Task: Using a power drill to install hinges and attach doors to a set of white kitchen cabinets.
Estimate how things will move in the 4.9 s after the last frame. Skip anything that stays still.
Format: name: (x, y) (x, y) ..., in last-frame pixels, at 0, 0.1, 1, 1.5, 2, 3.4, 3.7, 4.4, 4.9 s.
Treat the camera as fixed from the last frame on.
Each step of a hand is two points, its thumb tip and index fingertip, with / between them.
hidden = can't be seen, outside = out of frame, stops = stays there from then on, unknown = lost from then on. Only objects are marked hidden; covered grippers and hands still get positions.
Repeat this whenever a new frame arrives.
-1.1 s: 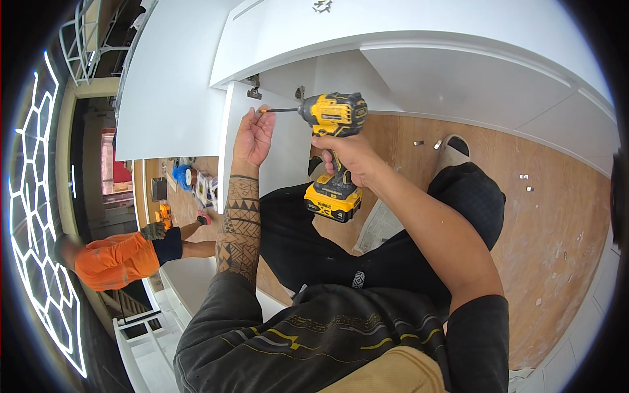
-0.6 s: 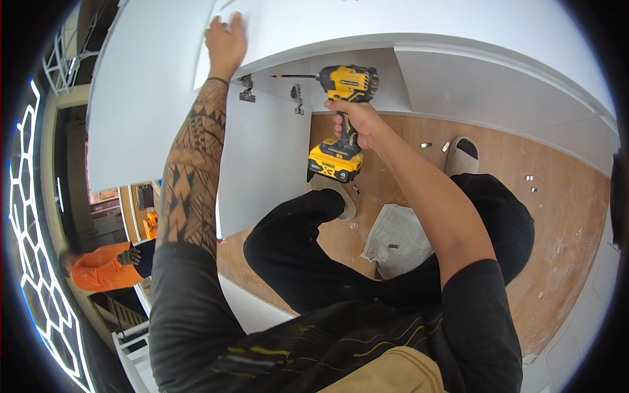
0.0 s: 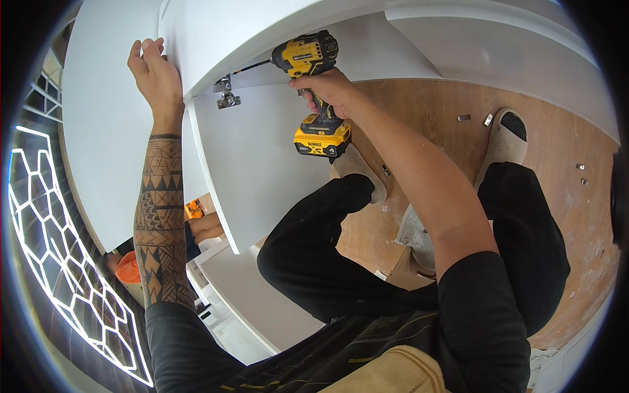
left hand: (150, 42)/(142, 44) (152, 41)/(143, 43) (153, 39)/(147, 41) (157, 37)/(151, 37) (168, 32)/(160, 31) stops

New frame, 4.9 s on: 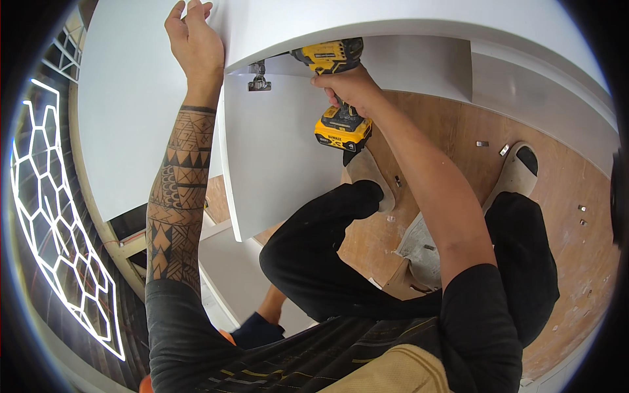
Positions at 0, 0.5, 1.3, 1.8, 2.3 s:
yellow and black cordless drill: (335, 81) (337, 94) (382, 98) (360, 105) (374, 90)
small metal screw: hidden hidden hidden (256, 91) (264, 68)
left hand: (193, 5)/(186, 4) (214, 5)/outside (210, 11)/(217, 8) (241, 96)/(248, 92) (256, 72)/(264, 69)
right hand: (313, 82)/(319, 81) (316, 81)/(321, 81) (356, 80)/(359, 81) (331, 99)/(334, 99) (353, 82)/(352, 85)

